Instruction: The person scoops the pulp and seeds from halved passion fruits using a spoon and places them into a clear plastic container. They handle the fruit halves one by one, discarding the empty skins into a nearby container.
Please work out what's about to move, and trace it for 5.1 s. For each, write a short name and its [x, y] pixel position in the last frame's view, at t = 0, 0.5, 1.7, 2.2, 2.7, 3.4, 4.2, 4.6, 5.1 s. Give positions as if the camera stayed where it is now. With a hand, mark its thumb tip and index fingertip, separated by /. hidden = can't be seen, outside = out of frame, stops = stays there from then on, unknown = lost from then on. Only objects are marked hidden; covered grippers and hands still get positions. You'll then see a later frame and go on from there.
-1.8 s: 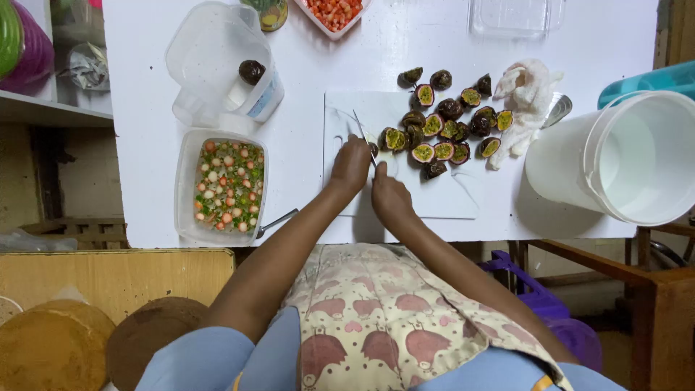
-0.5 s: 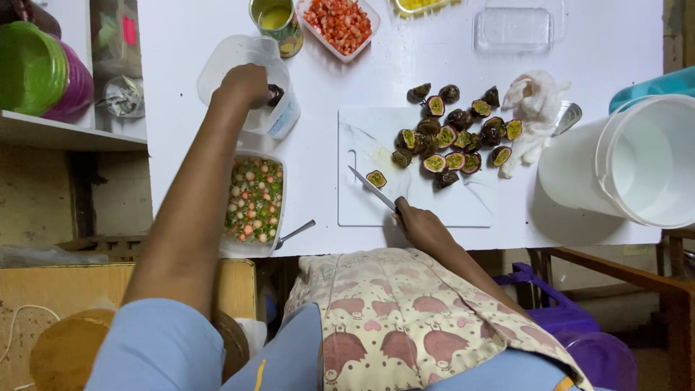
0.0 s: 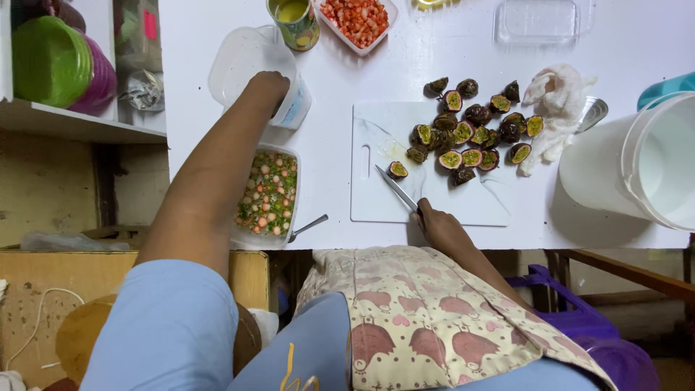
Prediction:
black-handled kitchen knife: [406, 198] [431, 183] [404, 188] [380, 204] [425, 188] [395, 186] [391, 189] [392, 170] [458, 215]
dark passion fruit: [304, 92] [325, 92] [381, 174] [387, 174] [405, 160] [407, 148] [407, 148] [407, 148] hidden
dark passion fruit: hidden hidden [281, 107] [272, 94] [263, 81] [390, 165] [392, 161] [396, 170] [403, 147]
passion fruit half: [397, 171] [424, 170] [420, 168] [420, 168] [420, 168] [420, 168] [420, 168] [420, 168] hidden
left hand: [269, 103]/[279, 84] [333, 106]/[314, 74] [384, 169]/[381, 138] [285, 69]/[281, 57] [266, 91]/[257, 73] [387, 176]/[383, 161] [378, 171]/[378, 165] [387, 174]/[389, 168] [396, 158]/[389, 138]
right hand: [416, 219]/[421, 215] [427, 208]/[432, 208] [423, 212]/[431, 209] [401, 224]/[409, 220] [418, 214]/[423, 212] [410, 216]/[415, 205] [414, 221]/[413, 202] [408, 185]/[408, 173] [448, 222]/[452, 213]

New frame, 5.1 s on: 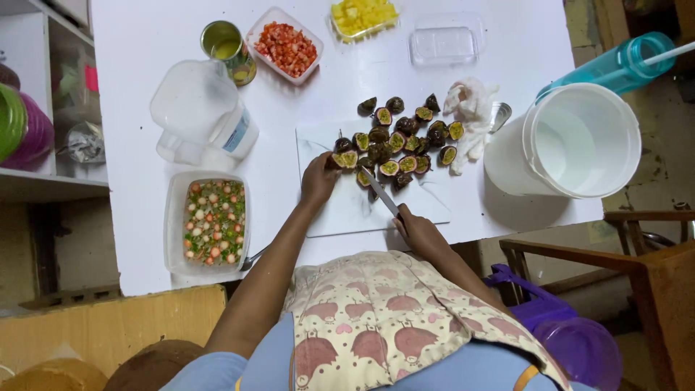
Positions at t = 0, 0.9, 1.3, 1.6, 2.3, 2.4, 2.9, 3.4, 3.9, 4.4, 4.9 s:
black-handled kitchen knife: [386, 199] [472, 174] stops
translucent plastic pitcher with blue label: [204, 112] [204, 112] [184, 109] [152, 104] stops
shallow clear plastic container: [445, 43] [445, 43] [445, 41] [387, 74] [359, 145] [361, 146] [296, 156] [277, 156] [267, 161] stops
white cloth: [470, 114] [470, 114] [470, 114] [470, 114] [470, 114] [470, 114] [468, 98] [479, 102] [501, 39] [464, 103] [443, 115]
left hand: [341, 171]/[332, 153] [291, 139]/[284, 127] [211, 145]/[161, 118] [163, 142]/[118, 116] [310, 148]/[293, 129] [333, 155]/[320, 141] [284, 177]/[278, 173] [260, 186]/[249, 162] [337, 142]/[342, 125] [478, 173]/[472, 139] [451, 149]/[463, 122]
right hand: [396, 222]/[399, 214] [452, 102]/[456, 86] [448, 57]/[443, 63] [406, 97]/[407, 101] [382, 154]/[383, 158] [380, 157]/[381, 161] [452, 122]/[456, 107] [508, 78]/[505, 77] [525, 46]/[526, 36] [436, 134]/[436, 89] [500, 139]/[463, 105]

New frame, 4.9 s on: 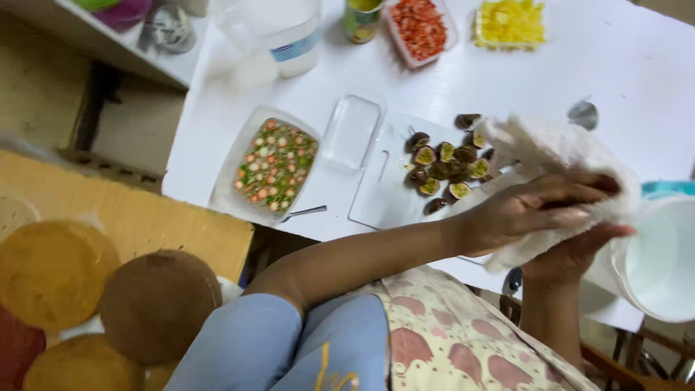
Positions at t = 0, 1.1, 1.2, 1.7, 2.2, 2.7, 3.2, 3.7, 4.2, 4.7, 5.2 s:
white cloth: [565, 174] [492, 228] [474, 231] [621, 131] [592, 122] stops
small metal spoon: [303, 213] [303, 213] [303, 213] [303, 213] [303, 213] [303, 212] [424, 203] [536, 262] [571, 257] [574, 252] [403, 175]
plastic tub of fruit balls and green pieces: [270, 165] [270, 165] [270, 165] [268, 160] [268, 145] [260, 130] [252, 143] stops
passion fruit half: [529, 202] [529, 202] [529, 202] [529, 202] [529, 202] [529, 202] [529, 202] [529, 202] [529, 202] [533, 212] [367, 162]
left hand: [573, 218]/[602, 199] [487, 217]/[506, 189] [477, 242]/[498, 194] [324, 200]/[302, 147] [279, 192]/[284, 157] [277, 171]/[295, 144] [356, 210]/[380, 150] [548, 147]/[527, 108] [531, 113]/[542, 109] [534, 212]/[538, 204] [359, 152]/[374, 146]
right hand: [637, 235]/[608, 180] [529, 198]/[486, 203] [496, 200]/[462, 222] [631, 149]/[637, 120] [460, 134]/[460, 131] [322, 212]/[320, 206] [425, 219]/[423, 221] [526, 275]/[510, 282] [562, 273]/[545, 280] [557, 271]/[543, 260] [411, 187]/[405, 192]

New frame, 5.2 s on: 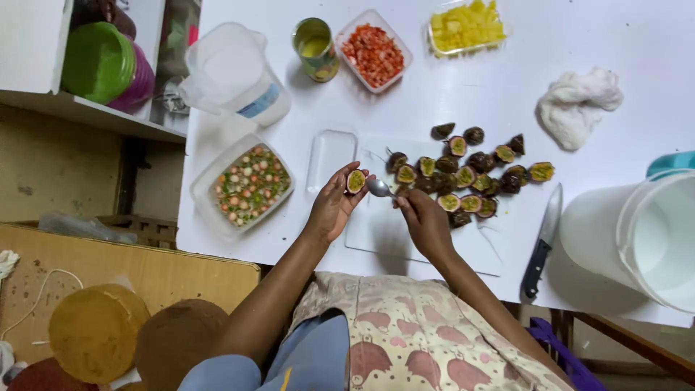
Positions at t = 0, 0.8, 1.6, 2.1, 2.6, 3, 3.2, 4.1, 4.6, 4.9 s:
small metal spoon: [386, 191] [341, 160] [344, 157] [347, 153] [343, 153] [351, 155] [348, 158] [404, 188] [438, 208] [420, 204]
passion fruit half: [355, 181] [336, 158] [335, 159] [338, 157] [335, 157] [334, 165] [333, 167] [333, 162] [312, 138] [251, 68]
left hand: [345, 174]/[360, 163] [324, 151]/[333, 141] [327, 151]/[335, 142] [330, 151]/[331, 144] [325, 150]/[328, 144] [326, 156]/[324, 150] [324, 163]/[327, 150] [337, 172]/[342, 151] [310, 141]/[314, 124] [248, 71]/[246, 48]
right hand: [400, 198]/[397, 202] [355, 168]/[355, 180] [358, 166]/[360, 178] [362, 161]/[362, 174] [360, 160]/[360, 174] [367, 164]/[365, 176] [366, 164]/[363, 177] [413, 205]/[409, 205] [432, 225]/[454, 216] [412, 213]/[431, 201]

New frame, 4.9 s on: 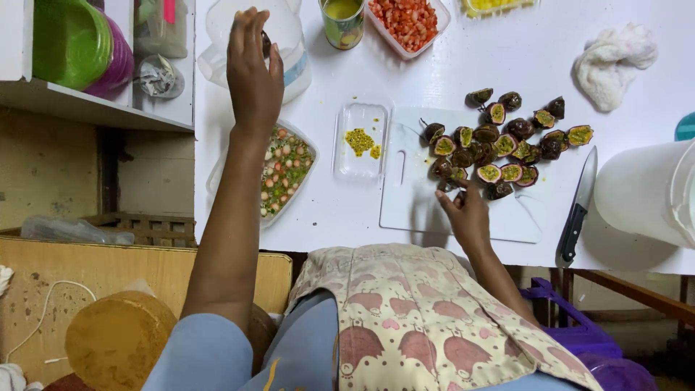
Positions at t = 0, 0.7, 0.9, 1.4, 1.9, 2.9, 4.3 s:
small metal spoon: [454, 182] [381, 132] [378, 143] [368, 143] [367, 141] [369, 149] [430, 141]
passion fruit half: [265, 45] [272, 61] stops
passion fruit half: [460, 199] [364, 148] [360, 142] [357, 139] [354, 142] [351, 153] [351, 148]
left hand: [270, 44]/[271, 17] [354, 133]/[368, 128] [352, 131]/[361, 123] [352, 128]/[362, 120] [347, 132]/[351, 126] [352, 140]/[352, 134] [361, 149]/[358, 136]
right hand: [440, 193]/[456, 180] [391, 148]/[382, 149] [390, 149]/[381, 156] [380, 142]/[369, 152] [373, 142]/[376, 157] [375, 151]/[377, 166] [422, 157]/[433, 153]

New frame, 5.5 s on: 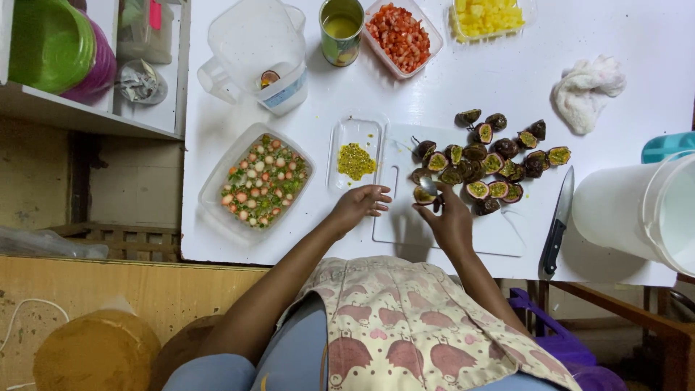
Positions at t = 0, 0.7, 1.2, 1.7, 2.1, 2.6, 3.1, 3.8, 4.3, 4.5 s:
small metal spoon: [431, 189] [382, 170] [367, 164] [366, 160] [366, 164] [365, 167] [366, 170] [368, 170] stops
passion fruit half: [425, 195] [367, 164] [353, 165] [355, 158] [351, 159] [353, 164] [349, 171] [349, 177] stops
left hand: [378, 186]/[389, 187] [364, 170]/[363, 151] [349, 152]/[357, 147] [343, 147]/[356, 139] [342, 148]/[355, 142] [346, 150]/[356, 144] [351, 158]/[351, 150] [354, 163]/[351, 157] stops
right hand: [414, 208]/[432, 188] [387, 183]/[380, 192] [374, 163]/[368, 167] [370, 165]/[369, 175] [371, 167]/[372, 176] [369, 169]/[369, 182] [371, 171]/[370, 183] [372, 173]/[370, 188] stops

